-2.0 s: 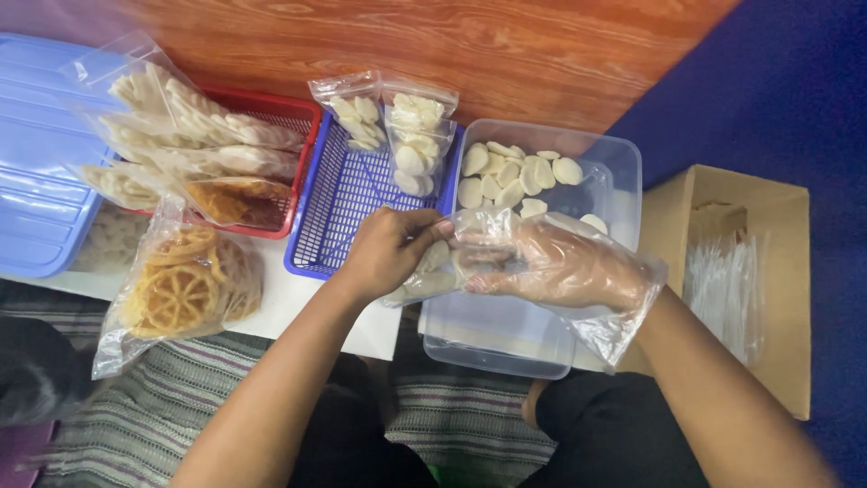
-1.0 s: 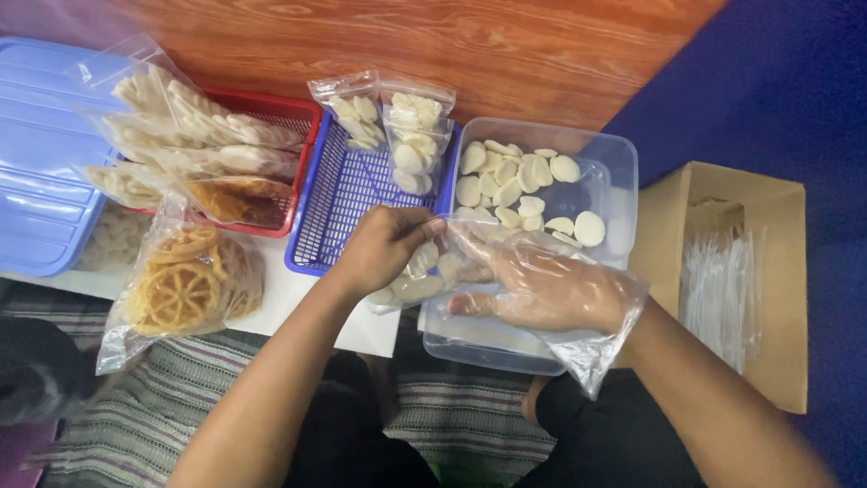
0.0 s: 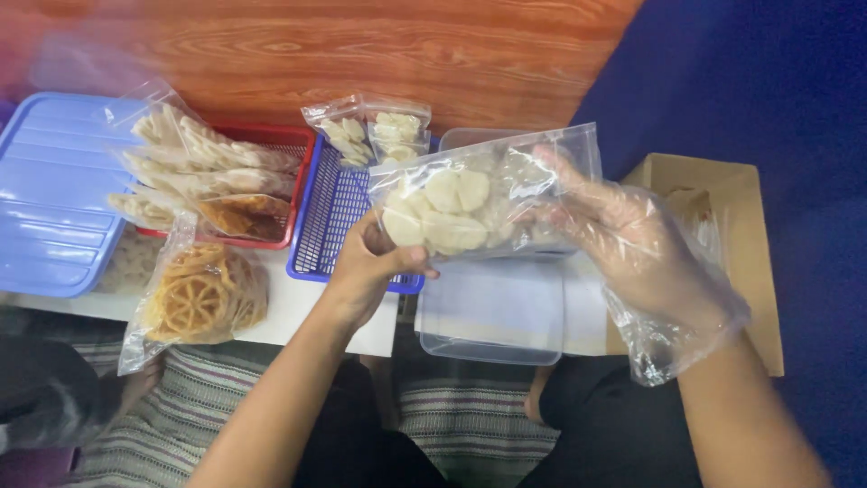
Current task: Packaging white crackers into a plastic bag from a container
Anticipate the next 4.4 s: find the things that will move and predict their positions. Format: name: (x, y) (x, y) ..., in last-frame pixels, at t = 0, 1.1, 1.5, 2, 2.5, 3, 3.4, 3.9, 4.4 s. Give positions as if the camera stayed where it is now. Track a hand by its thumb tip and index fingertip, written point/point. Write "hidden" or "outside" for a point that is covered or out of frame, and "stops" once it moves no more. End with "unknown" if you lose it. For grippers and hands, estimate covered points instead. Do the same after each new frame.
clear zip bag of white crackers: (481, 194) (467, 234) (464, 230) (478, 231) (472, 233) (455, 223) (450, 222) (441, 218) (439, 213)
left hand: (422, 250)/(417, 198) (421, 243)/(415, 229) (418, 241)/(410, 225) (429, 238)/(421, 221) (427, 256)/(418, 223) (438, 258)/(424, 218) (428, 255)/(416, 217) (419, 245)/(411, 221) (403, 222)/(401, 211)
right hand: (547, 220)/(538, 149) (508, 278)/(496, 221) (502, 274)/(494, 241) (509, 278)/(493, 250) (500, 287)/(473, 227) (493, 256)/(494, 237) (493, 247)/(483, 231) (486, 242)/(463, 222) (482, 235)/(468, 229)

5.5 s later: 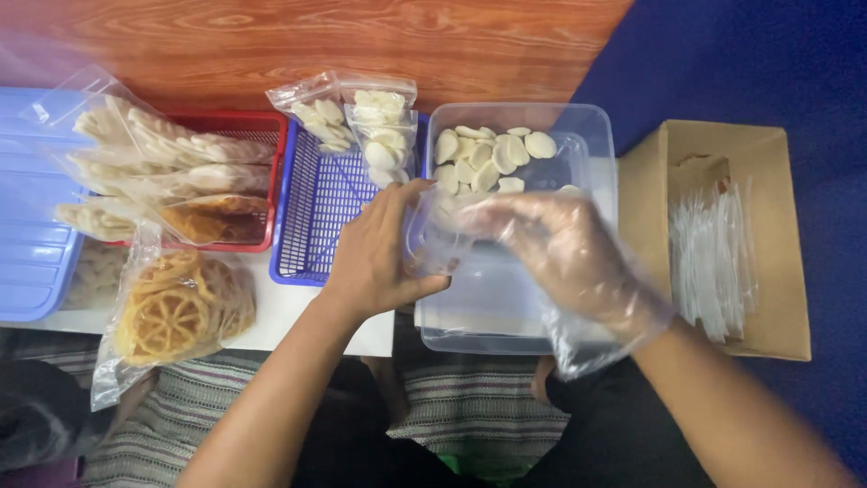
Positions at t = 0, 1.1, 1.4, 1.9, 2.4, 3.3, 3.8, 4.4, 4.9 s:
clear zip bag of white crackers: (431, 233) (415, 231) (406, 227) (416, 221) (420, 240) (454, 320) (438, 333) (423, 318) (423, 312)
large round white cracker: (570, 194) (565, 203) (513, 185) (452, 218) (460, 242) (477, 294) (447, 313) (443, 321) (432, 315)
left hand: (449, 287)/(432, 186) (439, 268)/(420, 185) (436, 258)/(416, 176) (455, 257)/(434, 172) (467, 275)/(440, 181) (449, 366)/(446, 302) (439, 326)/(424, 312) (425, 268)/(424, 283) (421, 268)/(419, 281)
right hand: (478, 213)/(463, 208) (579, 185)/(584, 194) (529, 179)/(532, 172) (449, 214)/(455, 202) (444, 239)/(442, 227) (501, 293)/(501, 270) (468, 305)/(472, 290) (452, 301)/(454, 275) (455, 298)/(480, 299)

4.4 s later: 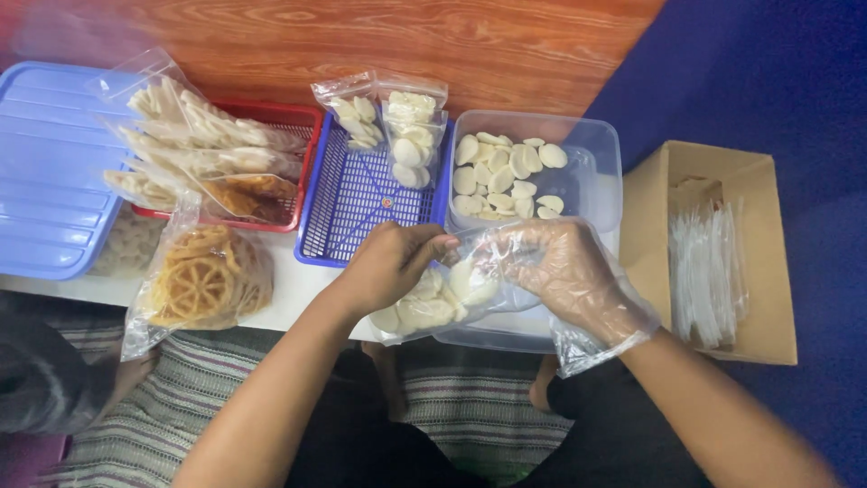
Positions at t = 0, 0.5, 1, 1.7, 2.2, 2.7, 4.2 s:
clear zip bag of white crackers: (447, 287) (447, 283) (448, 270) (444, 239) (450, 234) (440, 235) (442, 236)
small stack of white crackers: hidden hidden hidden hidden hidden (532, 162) (514, 157)
left hand: (451, 242)/(447, 260) (448, 242)/(442, 258) (450, 238)/(441, 249) (426, 204)/(424, 216) (428, 200)/(428, 216) (421, 201)/(421, 219) (419, 199)/(417, 218)
right hand: (476, 270)/(479, 247) (479, 269)/(500, 271) (490, 273)/(503, 276) (568, 194)/(557, 189) (515, 190)/(516, 167) (535, 145)/(550, 169) (525, 155)/(515, 144)

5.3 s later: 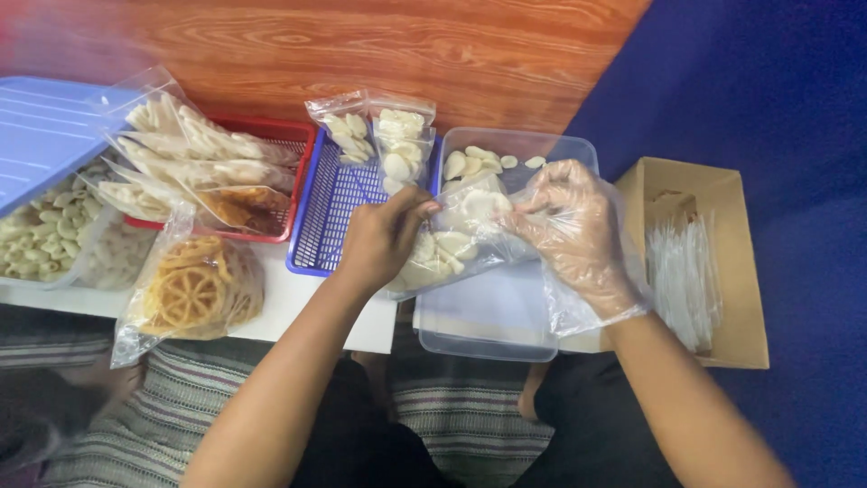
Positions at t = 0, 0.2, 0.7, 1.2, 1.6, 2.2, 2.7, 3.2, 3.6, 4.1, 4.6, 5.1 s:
clear zip bag of white crackers: (454, 244) (452, 236) (454, 240) (455, 250) (453, 249) (451, 256) (449, 258) (447, 257) (444, 264) (446, 262) (451, 250) (451, 251)
small stack of white crackers: (484, 209) (479, 209) (487, 213) (476, 217) (464, 222) (454, 243) (452, 253) (447, 257) hidden hidden hidden hidden
left hand: (432, 207)/(433, 208) (428, 205)/(429, 205) (427, 205)/(429, 207) (445, 214)/(444, 217) (437, 213)/(435, 219) (440, 220)/(437, 225) (441, 220)/(438, 225) (437, 221)/(433, 226) (442, 225)/(440, 228) (443, 222)/(439, 228) (443, 214)/(441, 221) (446, 216)/(444, 222)
right hand: (500, 210)/(519, 206) (492, 213)/(513, 209) (498, 211)/(520, 210) (488, 221)/(512, 214) (477, 212)/(496, 210) (476, 231)/(482, 224) (475, 240)/(486, 243) (475, 236)/(469, 227) (464, 246)/(469, 244) (463, 237)/(470, 241) (468, 242)/(467, 234) (466, 234)/(471, 232)

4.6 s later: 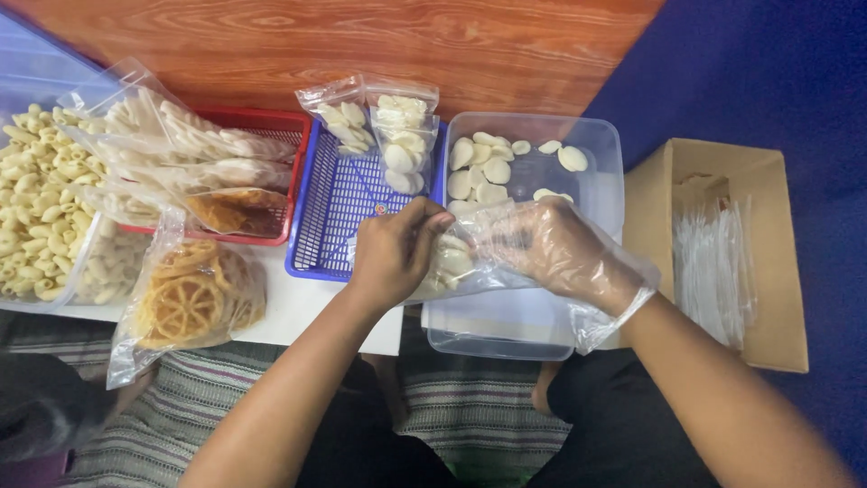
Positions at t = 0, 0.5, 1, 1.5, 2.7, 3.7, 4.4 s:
clear zip bag of white crackers: (455, 258) (455, 258) (453, 285) (442, 284) (442, 270) (430, 273) (489, 303)
round white cracker: hidden hidden hidden hidden (537, 198) (482, 237) (509, 288)
left hand: (445, 217)/(443, 224) (448, 219)/(447, 225) (459, 268)/(441, 270) (452, 246)/(434, 274) (442, 234)/(420, 262) (428, 236)/(413, 261) (496, 260)/(482, 279)
right hand: (473, 248)/(472, 239) (470, 240)/(476, 238) (465, 261)/(467, 251) (491, 259)/(478, 253) (539, 201)/(532, 188) (504, 246)/(500, 230) (535, 289)/(527, 281)

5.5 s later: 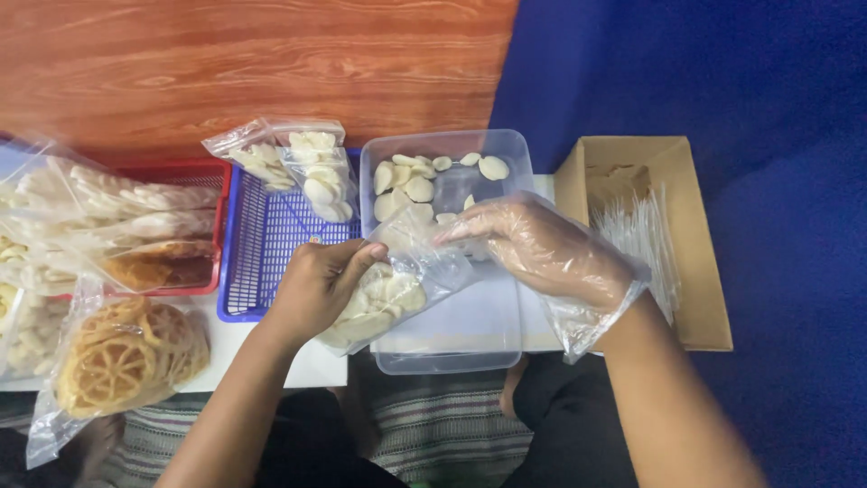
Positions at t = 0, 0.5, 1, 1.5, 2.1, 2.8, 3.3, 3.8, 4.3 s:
clear zip bag of white crackers: (396, 282) (349, 275) (344, 268) (347, 267) (361, 253) (362, 253) (356, 257) stops
oval white cracker: hidden hidden hidden (425, 216) (413, 197) (370, 219) (351, 239) hidden hidden
left hand: (380, 250)/(382, 267) (343, 239)/(336, 260) (340, 233)/(325, 258) (343, 234)/(335, 257) (348, 221)/(343, 249) (348, 226)/(337, 260) (344, 231)/(344, 263) (354, 238)/(353, 264) (349, 232)/(351, 257)
right hand: (473, 237)/(434, 244) (484, 238)/(476, 225) (427, 218)/(411, 195) (427, 218)/(429, 207) (419, 200)/(424, 173) (375, 222)/(370, 180) (354, 239)/(349, 193) (354, 242)/(342, 196) (345, 235)/(346, 196)

